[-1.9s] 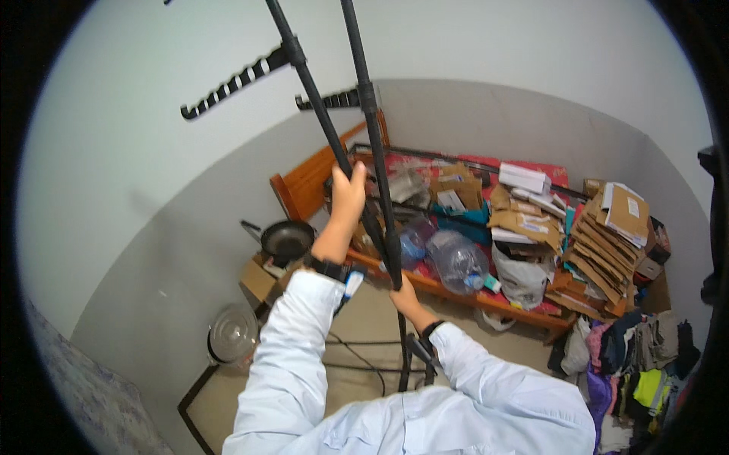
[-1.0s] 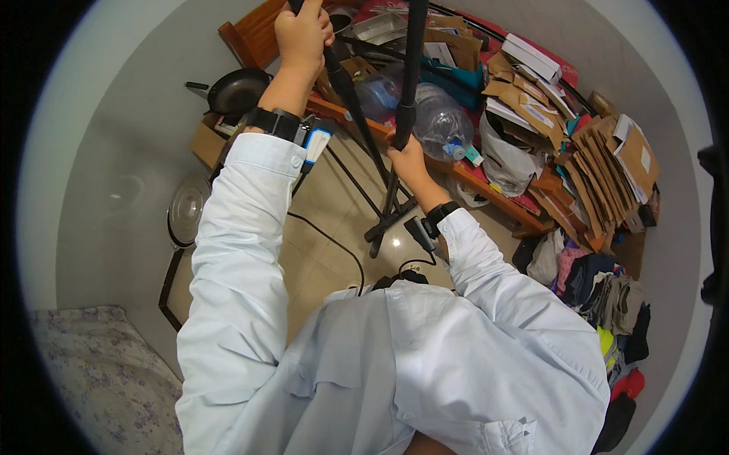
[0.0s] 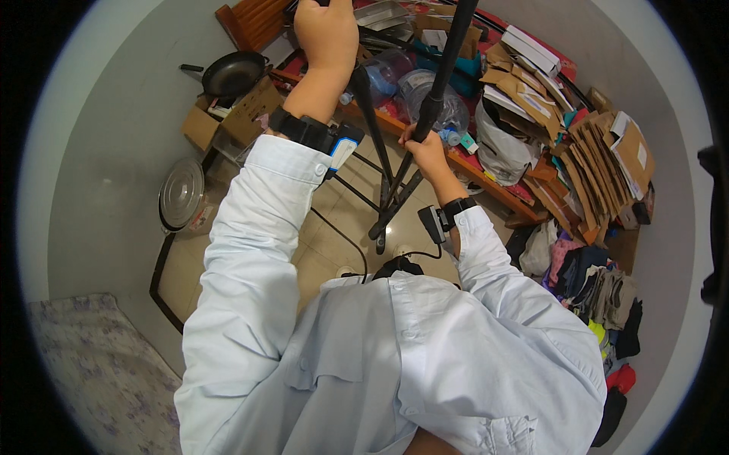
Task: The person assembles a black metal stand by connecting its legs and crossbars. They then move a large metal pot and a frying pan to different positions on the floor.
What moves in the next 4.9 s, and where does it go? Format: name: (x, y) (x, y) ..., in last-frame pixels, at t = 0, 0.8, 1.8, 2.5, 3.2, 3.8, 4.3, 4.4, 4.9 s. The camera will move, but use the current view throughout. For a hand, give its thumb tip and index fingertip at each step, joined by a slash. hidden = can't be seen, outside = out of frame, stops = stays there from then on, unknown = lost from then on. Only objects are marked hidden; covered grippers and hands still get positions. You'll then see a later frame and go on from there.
black metal stand upright with base crossbars: (359, 77) (375, 34) (398, 71) (363, 70) (370, 78) (360, 48) (317, 38) (328, 39) (361, 29)
black metal stand upright with T-shaped foot: (431, 109) (411, 127) (427, 117) (437, 90) (466, 108) (415, 81) (426, 83) (428, 82) (401, 101)
left hand: outside/(342, 1) (397, 19)/(393, 40) (416, 80)/(408, 88) (383, 94)/(379, 99) (388, 111)/(378, 112) (374, 70)/(361, 67) (339, 53)/(317, 50) (345, 49)/(325, 47) (379, 33)/(368, 43)
right hand: (405, 144)/(404, 138) (398, 148)/(403, 142) (400, 162)/(406, 156) (417, 113)/(415, 95) (440, 121)/(446, 102) (399, 97)/(405, 79) (405, 98)/(413, 81) (408, 98)/(420, 81) (392, 124)/(402, 88)

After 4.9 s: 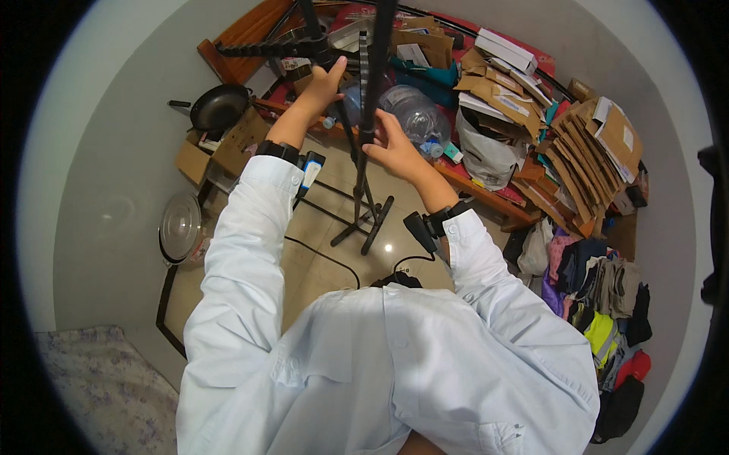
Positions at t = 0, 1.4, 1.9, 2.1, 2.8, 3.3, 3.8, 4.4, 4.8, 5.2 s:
black metal stand upright with base crossbars: (325, 57) (363, 59) (448, 68) (468, 72) (525, 81) (510, 83) (522, 86) (438, 64) (408, 82) (377, 93)
black metal stand upright with T-shaped foot: (368, 123) (248, 113) (212, 112) (214, 112) (196, 107) (169, 118) (141, 105) (232, 69) (223, 94) (239, 102)
left hand: (341, 59)/(334, 69) (271, 124)/(277, 112) (231, 111)/(229, 108) (232, 110)/(231, 108) (211, 102)/(212, 106) (179, 116)/(180, 111) (149, 95)/(150, 96) (249, 60)/(249, 54) (238, 84)/(239, 81) (255, 91)/(253, 89)
right hand: (362, 146)/(368, 109) (351, 83)/(358, 82) (424, 81)/(432, 84) (443, 84)/(450, 88) (496, 92)/(500, 98) (484, 99)/(488, 103) (496, 98)/(498, 103) (413, 81)/(420, 93) (383, 100)/(389, 114) (356, 110)/(365, 121)

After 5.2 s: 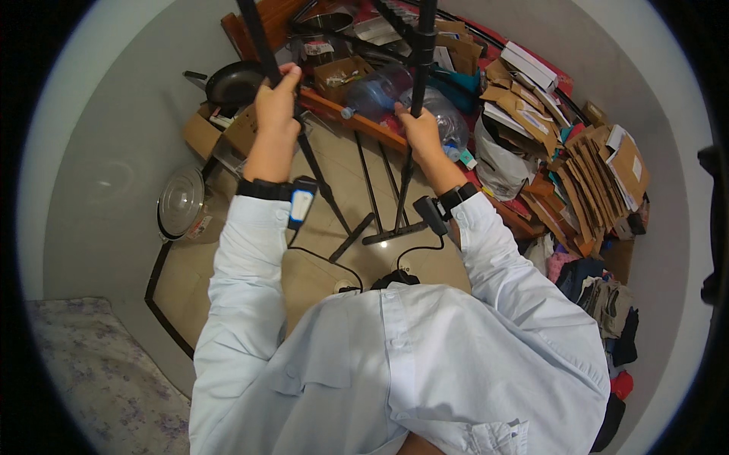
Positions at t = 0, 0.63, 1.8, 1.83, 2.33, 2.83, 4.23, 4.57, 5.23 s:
black metal stand upright with base crossbars: (418, 91) (391, 96) (393, 135) (390, 135) (335, 25) (351, 18) (423, 70) (431, 73) (407, 95)
black metal stand upright with T-shaped foot: (276, 77) (339, 73) (383, 90) (384, 92) (358, 108) (362, 110) (371, 113) (367, 123) (372, 136)
left hand: (296, 68)/(293, 66) (355, 85)/(352, 75) (403, 100)/(386, 83) (403, 101)/(387, 84) (381, 115)/(372, 113) (380, 125)/(371, 105) (369, 55)/(390, 66) (388, 94)/(393, 104) (365, 96)/(373, 107)
right hand: (395, 105)/(402, 117) (372, 129)/(376, 132) (434, 93)/(406, 92) (430, 91)/(403, 91) (374, 79)/(361, 85) (395, 30)/(389, 35) (399, 98)/(390, 73) (406, 82)/(407, 78) (369, 96)/(376, 83)

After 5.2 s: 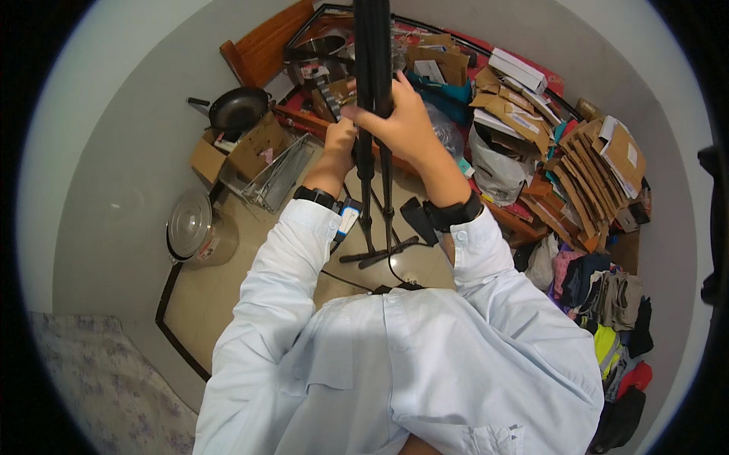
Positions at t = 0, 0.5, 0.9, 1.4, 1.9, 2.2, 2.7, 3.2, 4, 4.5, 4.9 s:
black metal stand upright with base crossbars: (384, 102) (383, 81) (392, 133) (389, 150) (418, 156) (468, 152) (467, 157) (414, 176) (411, 123) (404, 155) (406, 173)
black metal stand upright with T-shaped foot: (364, 148) (365, 139) (368, 142) (353, 148) (373, 157) (351, 148) (349, 154) (355, 155) (381, 167) (376, 183) (373, 189)
left hand: (355, 111)/(363, 121) (363, 107)/(368, 115) (357, 145)/(376, 151) (366, 154)/(364, 155) (382, 166)/(377, 170) (364, 157)/(362, 164) (360, 163)/(357, 173) (369, 165)/(367, 172) (390, 180)/(388, 177) (385, 206)/(394, 194) (339, 135)/(356, 141)
right hand: (350, 106)/(357, 95) (349, 88)/(353, 88) (364, 68)/(366, 64) (382, 60)/(384, 69) (426, 69)/(426, 81) (488, 62)/(483, 75) (482, 68)/(478, 77) (419, 101)/(418, 108) (396, 126)/(385, 128) (390, 91)/(412, 78) (372, 98)/(375, 90)

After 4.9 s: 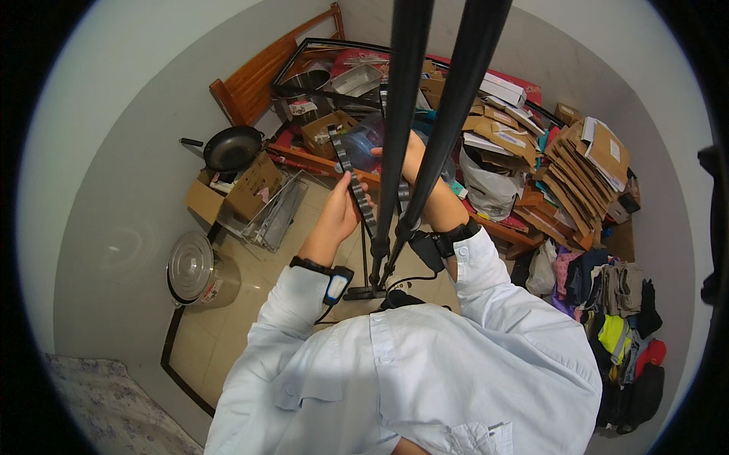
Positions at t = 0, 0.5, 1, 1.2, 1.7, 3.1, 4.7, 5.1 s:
black metal stand upright with base crossbars: (417, 205) (423, 206) (427, 170) (424, 149) (439, 169) (471, 160) (427, 104) (359, 201)
black metal stand upright with T-shaped foot: (384, 222) (379, 222) (387, 181) (388, 154) (398, 187) (362, 156) (349, 210) (356, 199)
left hand: (348, 173)/(363, 177) (371, 161)/(386, 175) (371, 129)/(371, 124) (382, 96)/(422, 82) unknown
right hand: (381, 137)/(380, 128) (387, 143)/(385, 129) (393, 121)/(389, 102) (430, 76)/(406, 62) unknown

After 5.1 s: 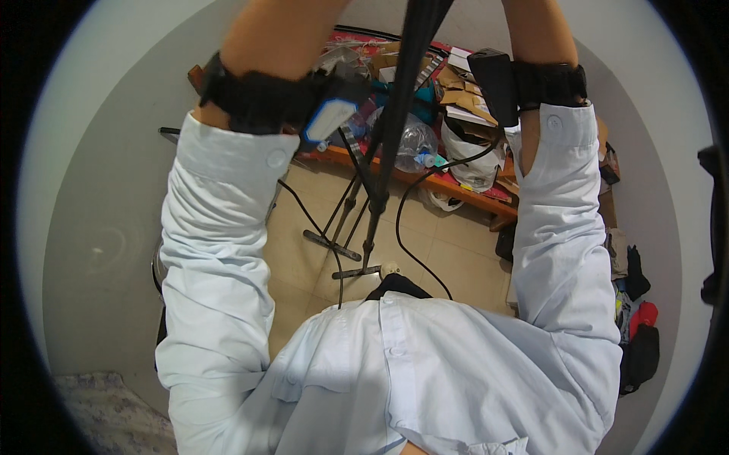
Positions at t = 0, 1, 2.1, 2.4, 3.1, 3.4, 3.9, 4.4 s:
black metal stand upright with base crossbars: (374, 148) (446, 83) (437, 66) (429, 97) (408, 89) (408, 99) (411, 133) (400, 112)
black metal stand upright with T-shaped foot: (395, 123) (402, 106) (372, 89) (383, 135) (367, 125) (363, 145) (356, 191) (341, 220)

